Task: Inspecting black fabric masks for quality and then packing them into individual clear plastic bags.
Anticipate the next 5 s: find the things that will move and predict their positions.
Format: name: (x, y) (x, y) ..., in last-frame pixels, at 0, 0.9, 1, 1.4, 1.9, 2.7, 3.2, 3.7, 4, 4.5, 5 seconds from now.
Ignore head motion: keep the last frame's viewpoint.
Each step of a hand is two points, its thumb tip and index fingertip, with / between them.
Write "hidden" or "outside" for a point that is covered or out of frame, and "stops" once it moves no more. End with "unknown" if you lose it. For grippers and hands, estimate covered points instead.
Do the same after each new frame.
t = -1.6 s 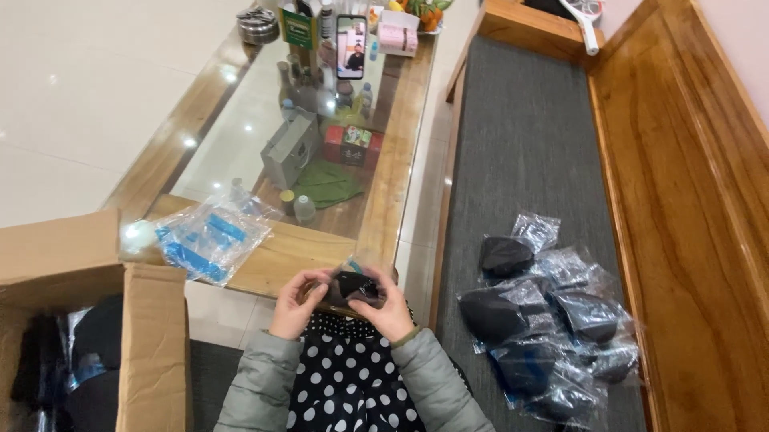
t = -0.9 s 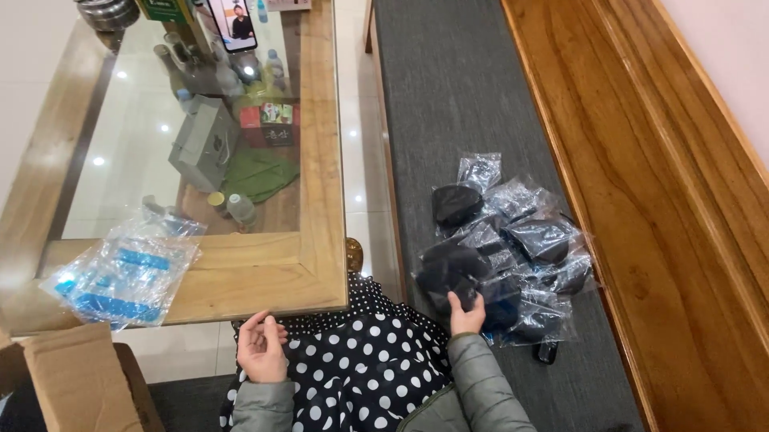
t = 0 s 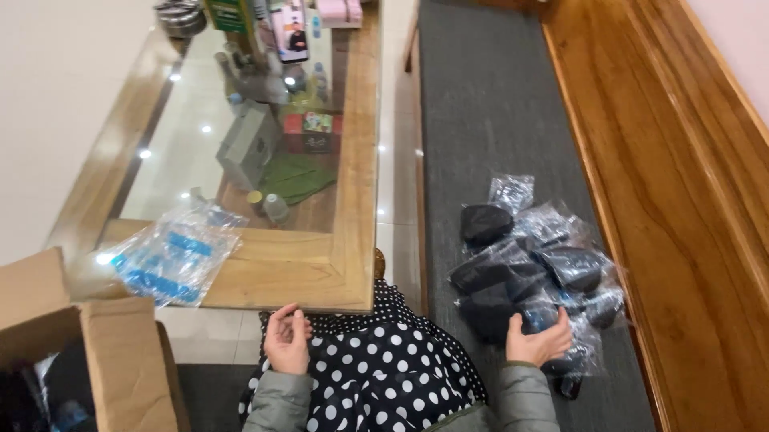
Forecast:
stack of black fabric masks: (58, 387) (58, 387) (58, 387) (58, 387) (65, 386) outside (236, 314) (318, 283) (318, 286) (314, 285) (308, 272)
left hand: (298, 313)/(296, 307) outside outside/(35, 419) outside/(110, 407) (83, 366)/(73, 395) (11, 374)/outside (264, 306)/(240, 282) (323, 297)/(326, 253) (324, 297)/(326, 254) (317, 297)/(321, 254) (335, 303)/(327, 290)
right hand: (519, 319)/(561, 310) (317, 280)/(321, 250) (317, 280)/(321, 250) (321, 280)/(322, 251) (322, 280)/(323, 251) (322, 279)/(323, 251) (318, 306)/(317, 248) (340, 289)/(335, 259) (337, 290)/(333, 261) (335, 291)/(333, 260) (330, 273)/(333, 254)

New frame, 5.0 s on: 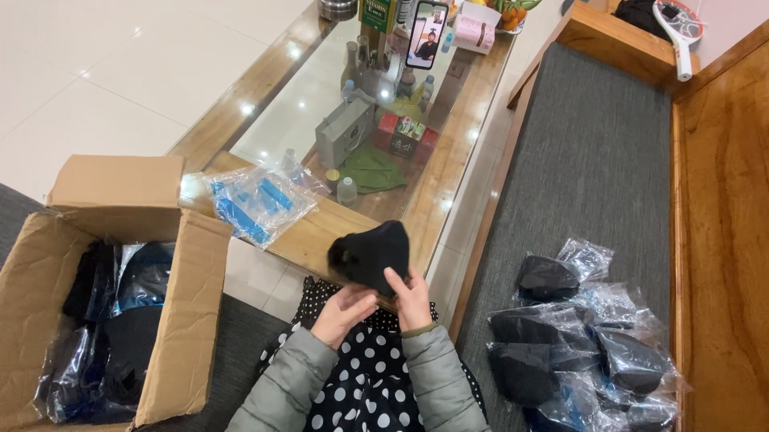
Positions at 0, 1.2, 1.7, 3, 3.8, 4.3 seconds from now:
stack of black fabric masks: (373, 257) (342, 272) (333, 278) stops
left hand: (377, 297)/(371, 283) (361, 287)/(342, 269) (346, 294)/(332, 276) (348, 293)/(337, 274) (356, 286)/(337, 275) (346, 295)/(338, 281)
right hand: (383, 267)/(390, 252) (372, 284)/(372, 281) (409, 267)/(412, 272) (399, 272)/(406, 252) (360, 292)/(359, 286) (414, 268)/(413, 271)

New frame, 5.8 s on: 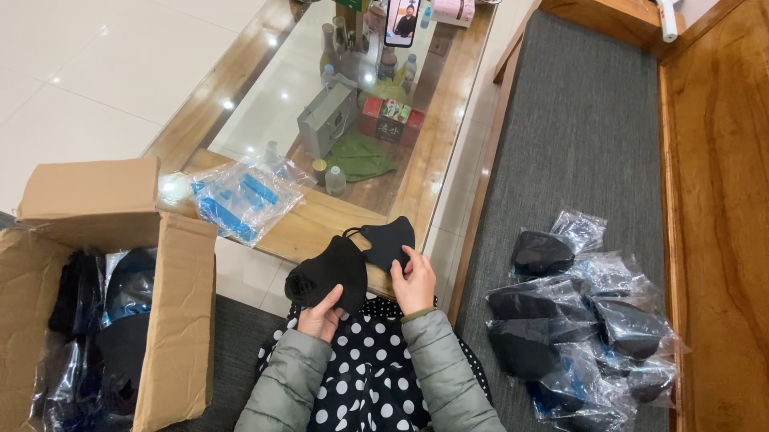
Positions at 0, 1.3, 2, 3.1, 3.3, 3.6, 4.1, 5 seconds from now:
right hand: (397, 262)/(403, 248) (353, 289)/(355, 280) (404, 260)/(406, 257) (396, 264)/(404, 247) (394, 265)/(404, 247) (396, 263)/(404, 246) (371, 260)/(368, 244) (354, 291)/(354, 283)

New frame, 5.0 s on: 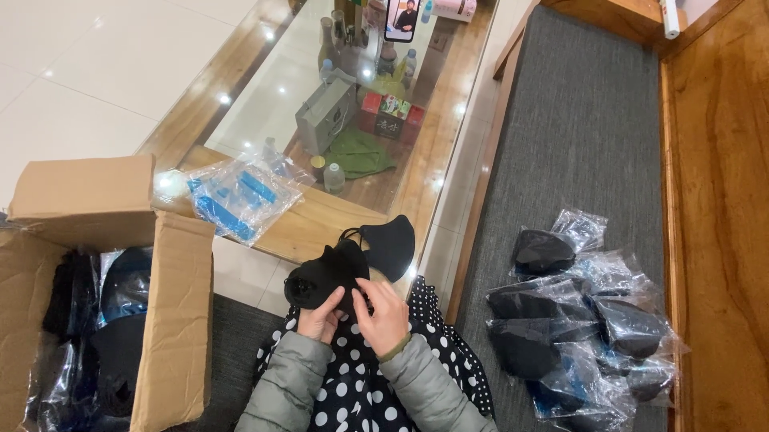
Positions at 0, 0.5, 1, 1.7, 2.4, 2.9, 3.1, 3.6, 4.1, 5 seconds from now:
left hand: (345, 290)/(329, 273) (329, 290)/(320, 276) (337, 292)/(322, 272) (340, 291)/(324, 270) (361, 295)/(339, 274) (346, 293)/(338, 275) (349, 298)/(337, 275) (334, 294)/(325, 282) (337, 294)/(325, 273) (344, 291)/(337, 273)
right hand: (355, 290)/(354, 282) (404, 260)/(403, 255) (405, 260)/(422, 244) (393, 265)/(401, 246) (361, 264)/(358, 253) (356, 290)/(357, 283) (363, 284)/(359, 278) (406, 257)/(413, 249) (391, 261)/(401, 242) (381, 243)/(385, 220)

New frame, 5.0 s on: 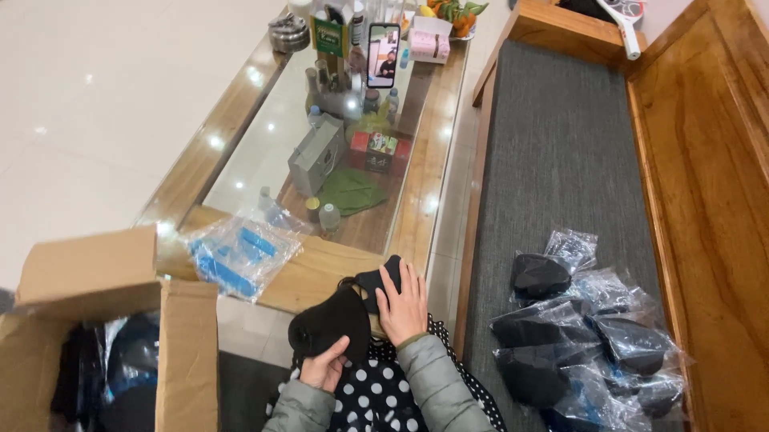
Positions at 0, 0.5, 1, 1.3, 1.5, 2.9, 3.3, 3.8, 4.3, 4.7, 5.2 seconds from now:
stack of black fabric masks: (332, 325) (340, 322) (330, 335) (325, 341) (331, 334) (328, 349) (329, 347) (321, 347) (327, 344) (339, 345) (343, 345)
black fabric mask: hidden hidden hidden hidden hidden hidden (358, 335) (383, 305) stops
left hand: (347, 339)/(338, 320) (352, 336)/(350, 327) (343, 349)/(335, 329) (339, 353)/(330, 333) (346, 348)/(335, 325) (350, 353)/(342, 334) (347, 359)/(336, 334) (334, 360)/(325, 334) (341, 359)/(332, 333) (351, 357)/(341, 332) (355, 360)/(345, 334)
right hand: (379, 290)/(381, 265) (377, 291)/(379, 266) (377, 296)/(379, 272) (376, 297)/(379, 274) (377, 299)/(380, 275) (358, 369)/(358, 359) (378, 333)/(379, 332) (403, 306)/(410, 292) (397, 308)/(398, 289) (397, 309)/(399, 290) (373, 326)/(373, 305)

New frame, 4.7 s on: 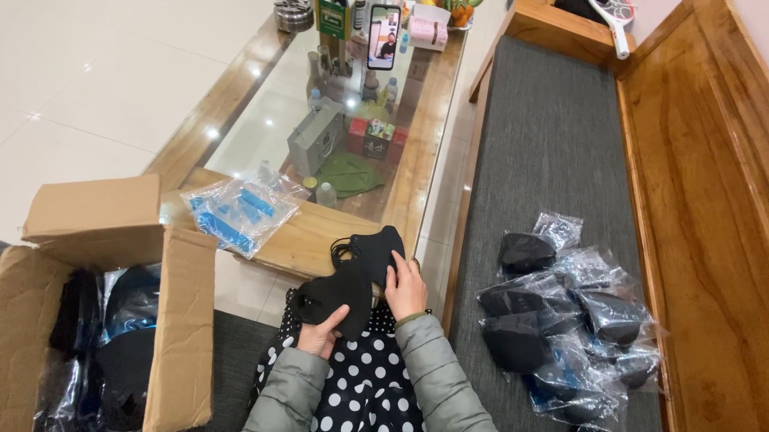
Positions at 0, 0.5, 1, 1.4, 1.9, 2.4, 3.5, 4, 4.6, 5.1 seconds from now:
stack of black fabric masks: (334, 299) (338, 299) (334, 303) (329, 294) (323, 303) (319, 295) (327, 296) (332, 300) (322, 295) (314, 297)
black fabric mask: hidden hidden hidden hidden (344, 285) (379, 254) (378, 252) (378, 252) (378, 252) hidden
left hand: (345, 308)/(336, 289) (349, 312)/(340, 290) (353, 312)/(346, 293) (344, 305)/(340, 294) (342, 311)/(331, 287) (335, 309)/(323, 288) (339, 308)/(329, 289) (351, 314)/(340, 293) (341, 308)/(331, 289) (328, 310)/(324, 295)
right hand: (390, 267)/(393, 251) (367, 273)/(368, 256) (361, 276)/(356, 266) (353, 305)/(351, 299) (371, 287)/(370, 279) (394, 265)/(402, 253) (391, 265)/(393, 251) (355, 278)/(353, 265) (352, 295)/(350, 288) (391, 262)/(398, 254)

